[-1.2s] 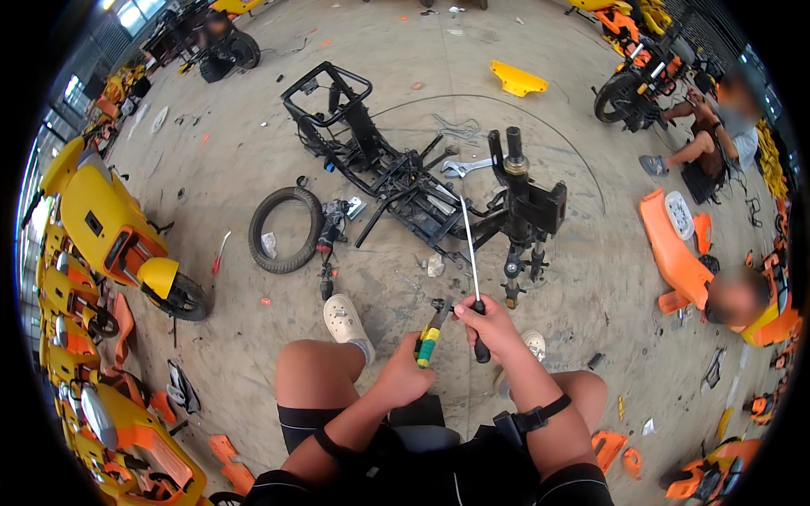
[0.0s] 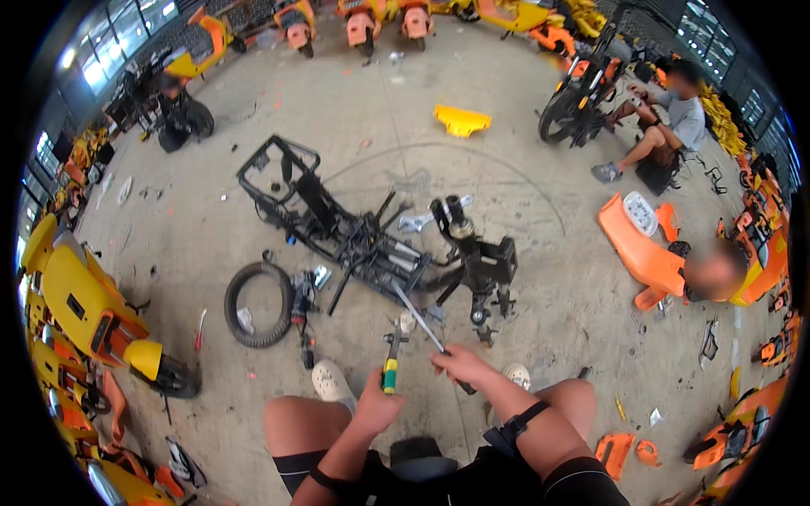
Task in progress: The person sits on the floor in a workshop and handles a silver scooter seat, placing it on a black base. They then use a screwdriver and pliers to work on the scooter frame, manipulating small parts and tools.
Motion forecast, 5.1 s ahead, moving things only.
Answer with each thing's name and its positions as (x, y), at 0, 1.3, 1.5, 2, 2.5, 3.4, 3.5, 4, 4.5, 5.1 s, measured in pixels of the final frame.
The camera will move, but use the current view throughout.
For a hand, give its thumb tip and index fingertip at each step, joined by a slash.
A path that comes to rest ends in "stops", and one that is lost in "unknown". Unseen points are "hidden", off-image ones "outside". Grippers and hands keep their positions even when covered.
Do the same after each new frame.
green and yellow pliers: (391, 364) (391, 327) (373, 345) (349, 367) (356, 385) (384, 385) (385, 387) (402, 369) (404, 370) (387, 390)
long black-handled screwdriver: (434, 339) (400, 348) (432, 375) (428, 363) (422, 339) (436, 353) (442, 364) (470, 373) (467, 378) (410, 337)
left hand: (400, 396)/(386, 374) (400, 342)/(384, 331) (386, 361)/(372, 356) (367, 373)/(361, 373) (375, 393)/(371, 385) (391, 400)/(380, 395) (391, 402)/(380, 397) (407, 378)/(393, 381) (411, 381)/(398, 383) (403, 395)/(401, 390)
right hand: (430, 358)/(436, 364) (448, 392)/(455, 386) (456, 395)/(468, 391) (444, 384)/(458, 386) (416, 341)/(418, 357) (421, 362)/(432, 365) (430, 372)/(437, 379) (466, 384)/(469, 391) (463, 386)/(466, 394) (411, 344)/(416, 353)

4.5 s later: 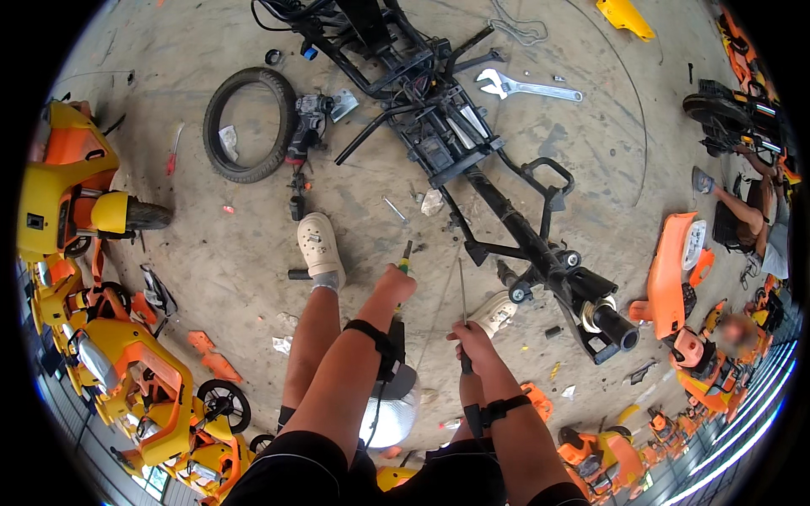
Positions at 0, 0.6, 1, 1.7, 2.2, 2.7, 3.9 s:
green and yellow pliers: (404, 263) (381, 328) (359, 272) (331, 260) (274, 253) (242, 239) (360, 268)
long black-handled screwdriver: (463, 315) (432, 285) (396, 276) (333, 278) (286, 272) (234, 263) (341, 296)
grey cordless impact driver: (308, 124) (308, 124) (308, 124) (308, 124) (308, 124) (309, 122) (371, 268)
left hand: (407, 284)/(391, 271) (397, 350)/(396, 329) (377, 276)/(374, 279) (350, 273)/(351, 267) (293, 260)/(281, 253) (261, 245)/(243, 238) (353, 310)/(383, 277)
right hand: (456, 325)/(454, 328) (430, 299)/(431, 308) (395, 270)/(397, 289) (318, 247)/(332, 250) (337, 190)/(344, 187) (295, 148)/(321, 156) (391, 344)/(385, 322)

